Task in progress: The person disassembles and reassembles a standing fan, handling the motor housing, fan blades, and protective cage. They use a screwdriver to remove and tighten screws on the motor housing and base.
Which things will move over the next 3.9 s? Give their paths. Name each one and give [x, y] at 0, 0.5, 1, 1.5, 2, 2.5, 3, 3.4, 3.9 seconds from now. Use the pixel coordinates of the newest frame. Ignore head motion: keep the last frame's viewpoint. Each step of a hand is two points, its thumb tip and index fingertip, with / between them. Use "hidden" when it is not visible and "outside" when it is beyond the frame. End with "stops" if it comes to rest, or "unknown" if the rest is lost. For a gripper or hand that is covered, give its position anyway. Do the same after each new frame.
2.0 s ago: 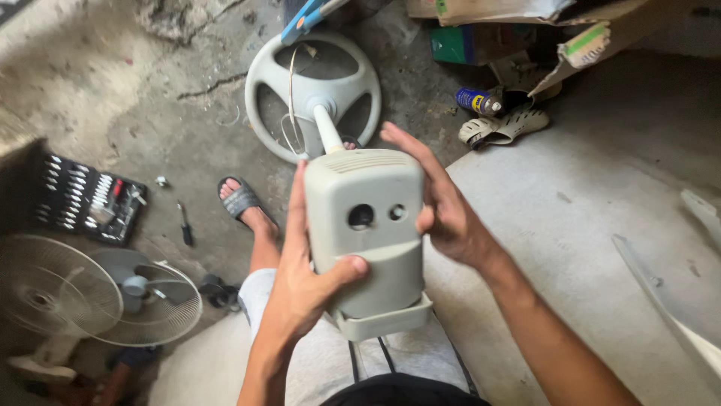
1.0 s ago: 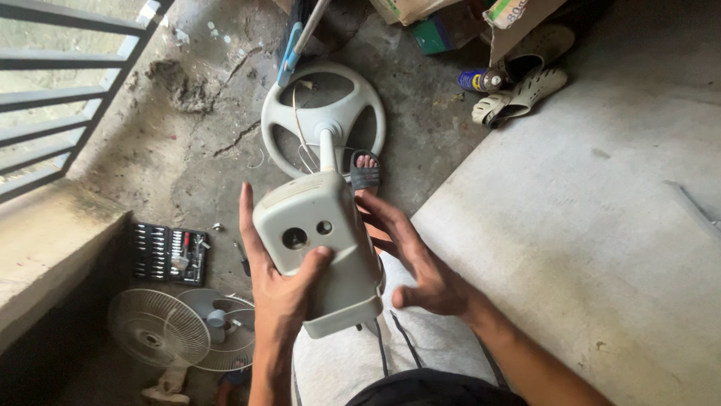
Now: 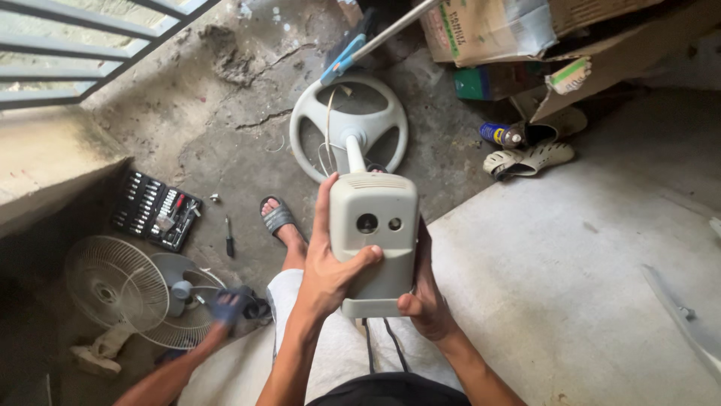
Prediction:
grey standing fan motor housing: [374, 241] [370, 241] [354, 250] [333, 241] [349, 238] [353, 238] [352, 238] [342, 241] [358, 236]
left hand: [381, 249]/[333, 172] [366, 255]/[329, 173] [358, 271]/[322, 185] [346, 262]/[303, 193] [359, 241]/[323, 170] [350, 241]/[316, 171] [335, 249]/[310, 176] [326, 253]/[303, 183] [339, 250]/[315, 185]
right hand: [402, 300]/[414, 213] [383, 301]/[410, 219] [378, 324]/[406, 225] [394, 316]/[401, 220] [390, 304]/[409, 215] [376, 304]/[403, 209] [365, 309]/[399, 213] [359, 318]/[392, 218] [372, 307]/[402, 220]

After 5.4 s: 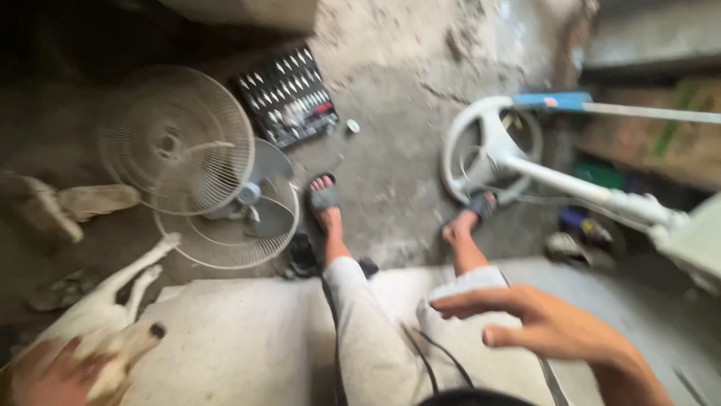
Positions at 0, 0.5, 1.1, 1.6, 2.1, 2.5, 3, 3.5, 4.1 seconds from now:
round grey control knob: [353, 126] [353, 126] [353, 126] [353, 126] [370, 153] [414, 200] [565, 260] outside outside
left hand: [182, 289]/[212, 259] [311, 267]/[307, 254] [316, 183]/[312, 179] [335, 120]/[329, 111] [329, 183]/[328, 178] [320, 255]/[315, 250] [556, 262]/[558, 244] outside outside
right hand: [486, 345]/[450, 316] [410, 274]/[403, 266] [406, 185]/[406, 184] [354, 132]/[359, 117] [369, 159]/[376, 147] [413, 210]/[422, 191] [569, 278]/[582, 247] outside outside

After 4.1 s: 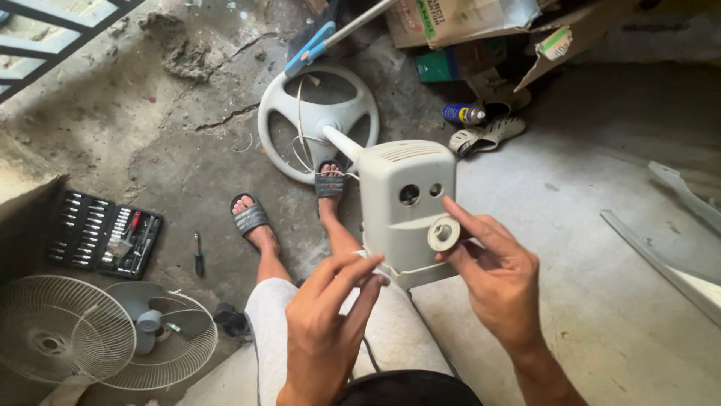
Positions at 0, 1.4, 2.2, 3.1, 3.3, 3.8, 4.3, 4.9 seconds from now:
round grey control knob: [443, 233] [425, 239] [452, 201] hidden hidden [323, 309] [483, 198] [445, 173]
slim grey oscillation pin: hidden hidden [173, 296] [247, 361] [253, 367] [217, 330] [374, 225] [414, 217]
left hand: [377, 281]/[374, 256] [407, 258]/[398, 242] [150, 337]/[132, 306] [201, 386]/[195, 383] [252, 369]/[245, 368] [209, 339]/[208, 328] [372, 242]/[362, 223] [404, 233]/[399, 211]
right hand: [440, 247]/[446, 201] [436, 257]/[448, 238] [465, 198]/[453, 199] [251, 238]/[262, 237] [227, 255]/[237, 252] [326, 306]/[323, 297] [506, 197]/[500, 187] [457, 174]/[461, 170]

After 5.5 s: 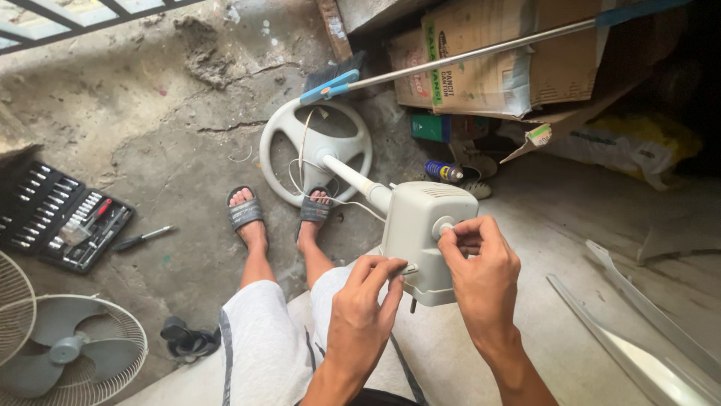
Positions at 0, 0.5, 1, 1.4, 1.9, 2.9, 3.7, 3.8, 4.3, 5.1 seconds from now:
slim grey oscillation pin: [407, 270] [414, 271] [403, 254] [413, 256] [387, 259] [390, 272] [404, 241] [406, 237] [416, 215] [408, 222]
left hand: [401, 280]/[401, 262] [407, 281]/[408, 263] [395, 264]/[402, 239] [404, 267]/[415, 232] [379, 269]/[386, 240] [384, 281]/[390, 263] [391, 268]/[403, 225] [407, 248]/[421, 208] [413, 222]/[423, 202] [434, 223]/[417, 224]
right hand: [445, 231]/[457, 235] [439, 227]/[450, 236] [479, 236]/[471, 238] [441, 230]/[453, 241] [444, 226]/[456, 240] [444, 223]/[458, 238] [445, 240]/[459, 256] [444, 241]/[460, 260] [457, 244]/[466, 248] [443, 222]/[449, 244]

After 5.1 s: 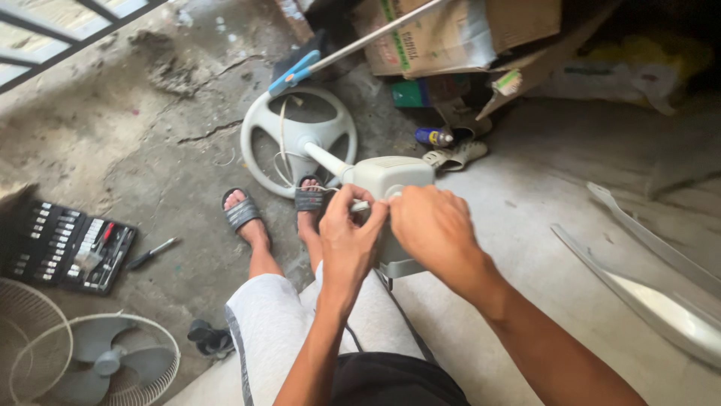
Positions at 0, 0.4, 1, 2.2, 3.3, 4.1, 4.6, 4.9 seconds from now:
slim grey oscillation pin: [359, 206] [355, 208] [338, 247] [446, 218] [437, 202] [441, 201] [445, 200] [436, 198]
left hand: [385, 204]/[370, 207] [375, 202]/[364, 201] [348, 250]/[338, 238] [432, 226]/[432, 207] [387, 231]/[371, 189] [381, 230]/[362, 188] [384, 228]/[365, 187] [388, 225]/[371, 184]
right hand: [397, 200]/[410, 221] [392, 198]/[404, 214] [442, 230]/[441, 230] [457, 230]/[458, 208] [442, 216]/[451, 197] stops

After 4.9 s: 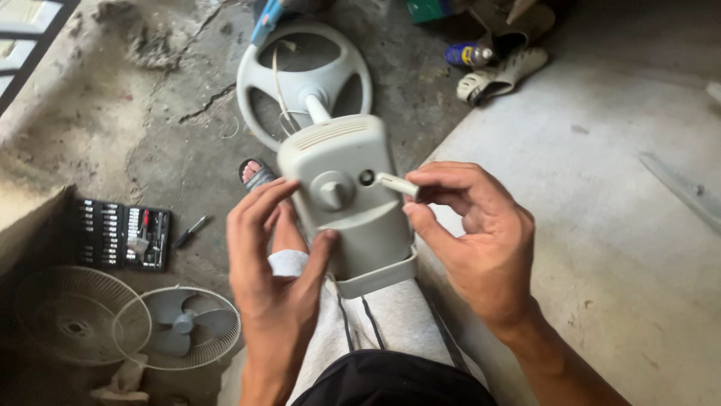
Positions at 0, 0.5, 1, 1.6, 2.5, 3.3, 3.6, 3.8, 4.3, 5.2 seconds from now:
grey standing fan motor housing: [347, 204] [347, 209] [344, 209] [343, 211] [348, 207] [370, 201] [369, 201] [367, 201] [353, 203] [351, 212]
slim grey oscillation pin: [398, 185] [375, 190] [375, 186] [385, 178] [412, 180] [418, 197] [417, 195] [415, 196] [413, 184] [420, 191]
left hand: [332, 232]/[288, 182] [329, 238]/[287, 186] [329, 237]/[287, 187] [330, 237]/[289, 188] [325, 233]/[278, 177] [368, 179]/[349, 125] [366, 176]/[348, 125] [364, 174]/[348, 122] [338, 158]/[329, 120] [390, 234]/[269, 153]
right hand: [409, 208]/[418, 174] [383, 210]/[383, 181] [371, 201]/[374, 175] [379, 181]/[394, 177] [418, 193]/[428, 165] [420, 206]/[430, 186] [421, 206]/[429, 187] [420, 206]/[428, 187] [421, 195]/[426, 171] [424, 198]/[433, 178]

